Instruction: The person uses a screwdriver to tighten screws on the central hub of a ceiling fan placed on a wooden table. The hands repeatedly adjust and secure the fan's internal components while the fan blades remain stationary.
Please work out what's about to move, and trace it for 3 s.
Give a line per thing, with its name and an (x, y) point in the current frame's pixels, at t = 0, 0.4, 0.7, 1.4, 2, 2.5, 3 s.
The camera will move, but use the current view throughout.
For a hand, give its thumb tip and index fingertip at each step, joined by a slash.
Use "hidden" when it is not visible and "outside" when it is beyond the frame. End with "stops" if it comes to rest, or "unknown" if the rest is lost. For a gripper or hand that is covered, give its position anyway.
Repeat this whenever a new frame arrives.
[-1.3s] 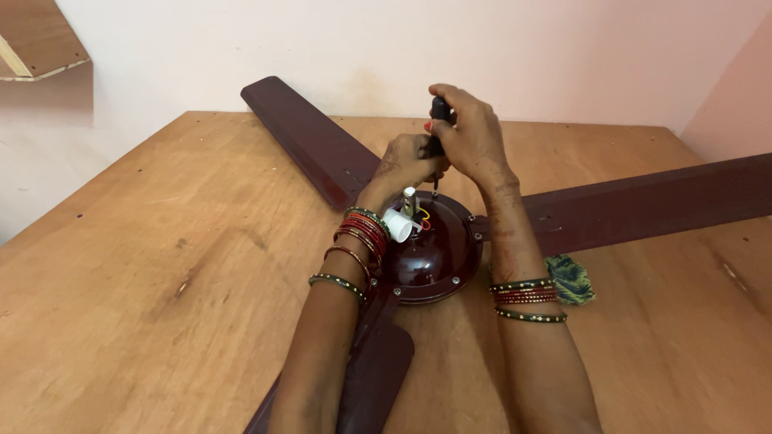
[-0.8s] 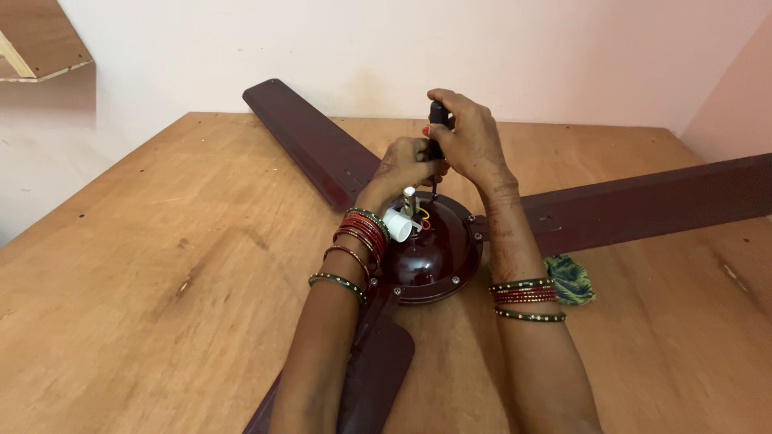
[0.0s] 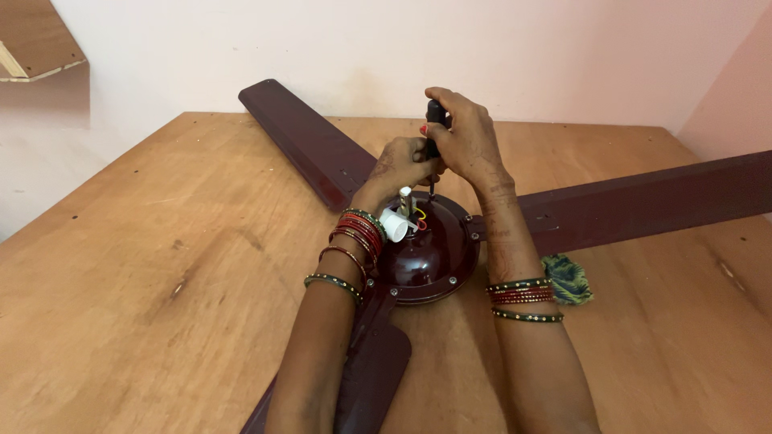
left hand: (444, 161)/(437, 165) (446, 163)/(436, 165) (443, 156)/(435, 160) (444, 158)/(434, 163) (446, 149)/(440, 142) (443, 151)/(440, 138) (444, 149)/(431, 133)
right hand: (430, 126)/(429, 90) (433, 125)/(430, 91) (418, 132)/(427, 103) (419, 126)/(434, 109) (425, 125)/(437, 104) (429, 130)/(435, 107) (429, 130)/(430, 106)

